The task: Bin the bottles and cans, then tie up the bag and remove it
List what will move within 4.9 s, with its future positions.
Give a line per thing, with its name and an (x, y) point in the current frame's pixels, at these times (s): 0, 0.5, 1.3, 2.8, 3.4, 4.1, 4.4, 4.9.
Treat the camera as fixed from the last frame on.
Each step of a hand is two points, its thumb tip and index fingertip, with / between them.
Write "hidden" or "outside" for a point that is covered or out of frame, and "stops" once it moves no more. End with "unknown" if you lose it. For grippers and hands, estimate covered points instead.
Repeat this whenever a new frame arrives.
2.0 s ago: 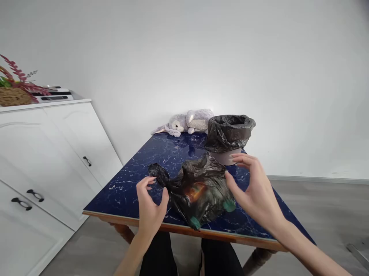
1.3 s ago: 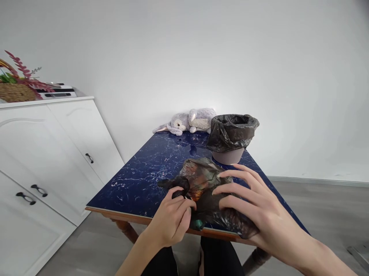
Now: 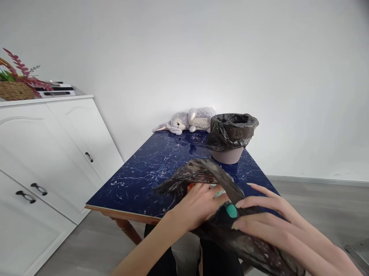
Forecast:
loose black plastic bag: (216, 203) (217, 192) (211, 199) (219, 197) (217, 201) (215, 204) stops
clear bottle with teal cap: (223, 199) (213, 196) (129, 162) (134, 158) stops
clear bottle with teal cap: hidden hidden hidden (214, 196) (207, 212) (188, 198) (128, 177) (120, 168)
left hand: (217, 205)/(227, 199) (210, 204)/(223, 196) (128, 146)/(125, 145) (214, 207)/(211, 207) (199, 227)/(198, 207) (171, 203)/(171, 191) (109, 165)/(98, 154) (115, 153)/(107, 150)
right hand: (262, 251)/(239, 231) (263, 201)/(251, 186) (249, 193)/(250, 183) (252, 193)/(252, 184) (252, 193)/(252, 185) (252, 194)/(250, 188) stops

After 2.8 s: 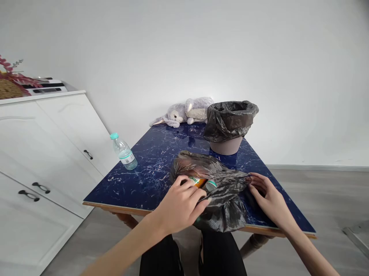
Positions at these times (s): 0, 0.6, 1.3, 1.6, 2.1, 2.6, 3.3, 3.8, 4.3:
loose black plastic bag: (210, 192) (208, 197) (202, 202) stops
clear bottle with teal cap: (208, 189) (202, 205) (175, 195) (107, 176) (110, 165) stops
orange soda can: (197, 182) hidden hidden hidden hidden hidden (188, 186) (186, 209) hidden
left hand: (208, 201)/(206, 201) (195, 221)/(193, 201) (157, 201)/(156, 189) (85, 163)/(73, 152) (104, 150)/(96, 147) (105, 155)/(86, 146) (191, 187)/(193, 175) (175, 221)/(166, 191) unknown

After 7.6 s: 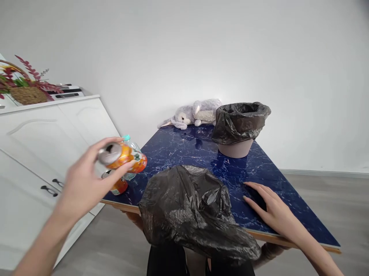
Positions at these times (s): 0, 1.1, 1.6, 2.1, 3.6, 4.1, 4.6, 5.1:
loose black plastic bag: (190, 211) (190, 211) (190, 211) (190, 214) (203, 205) (203, 202) (200, 199) (198, 199)
orange soda can: (123, 158) (152, 154) (146, 153) stops
left hand: (131, 159)/(117, 139) (157, 147)/(153, 140) (169, 149)/(167, 142) (148, 208)/(147, 180) (137, 189)/(141, 189) (186, 193)/(185, 184) (202, 194)/(198, 174) (191, 268)/(203, 216)
right hand: (246, 197)/(244, 183) (248, 195)/(244, 190) (249, 194)/(245, 191) (223, 216)/(223, 186) unknown

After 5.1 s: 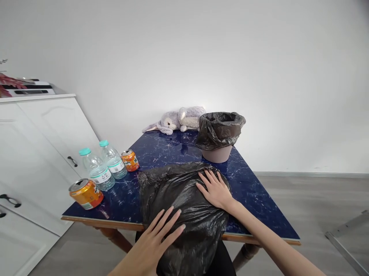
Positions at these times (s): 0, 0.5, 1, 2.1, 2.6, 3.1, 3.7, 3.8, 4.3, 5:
loose black plastic bag: (183, 209) (186, 207) (180, 203) (191, 189) (187, 190) (189, 189) (183, 190) (184, 191) (193, 202) (179, 202)
left hand: outside/(186, 227) (167, 235)/(183, 217) (142, 211)/(146, 199) (187, 193)/(185, 178) (166, 187)/(164, 175) (181, 192)/(181, 178) (170, 211)/(178, 199) (175, 225)/(185, 212) (205, 248)/(201, 209) (192, 236)/(183, 211)
right hand: (197, 184)/(199, 173) (200, 186)/(202, 174) (214, 238)/(206, 199) (199, 194)/(198, 180) (200, 193)/(199, 180) (200, 194)/(199, 180) (209, 193)/(209, 178) (218, 189)/(223, 176) (226, 214)/(224, 194) (162, 193)/(164, 174)

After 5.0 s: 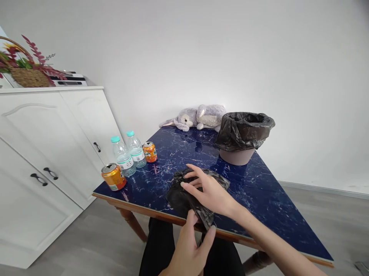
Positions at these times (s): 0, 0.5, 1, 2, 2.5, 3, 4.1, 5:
loose black plastic bag: (195, 195) (189, 194) (192, 195) (188, 194) (190, 191) (189, 189) (194, 189) (257, 185)
left hand: (209, 229)/(201, 204) (206, 232)/(211, 210) (191, 218)/(194, 220) (188, 212)/(193, 193) (189, 205)/(190, 183) (187, 206)/(191, 186) (165, 182)/(164, 175) (166, 182)/(164, 176)
right hand: (185, 183)/(186, 166) (197, 202)/(188, 189) (207, 223)/(197, 190) (192, 185)/(193, 192) (192, 177)/(192, 181) (177, 194)/(175, 182) (176, 200)/(179, 185) (243, 191)/(241, 178)

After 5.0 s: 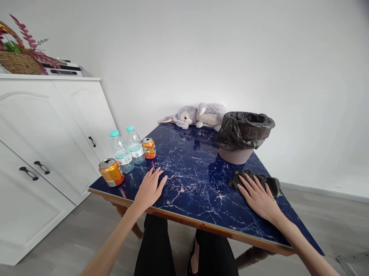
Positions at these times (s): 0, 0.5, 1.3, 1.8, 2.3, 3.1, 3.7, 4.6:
small bin with black liner: (242, 136) (242, 136) (239, 138) (206, 150) (205, 154) stops
right hand: (242, 189)/(240, 177) (240, 194)/(236, 180) (241, 127)/(246, 125) (216, 141)/(220, 142) (245, 170)/(244, 161) (234, 196)/(230, 203) stops

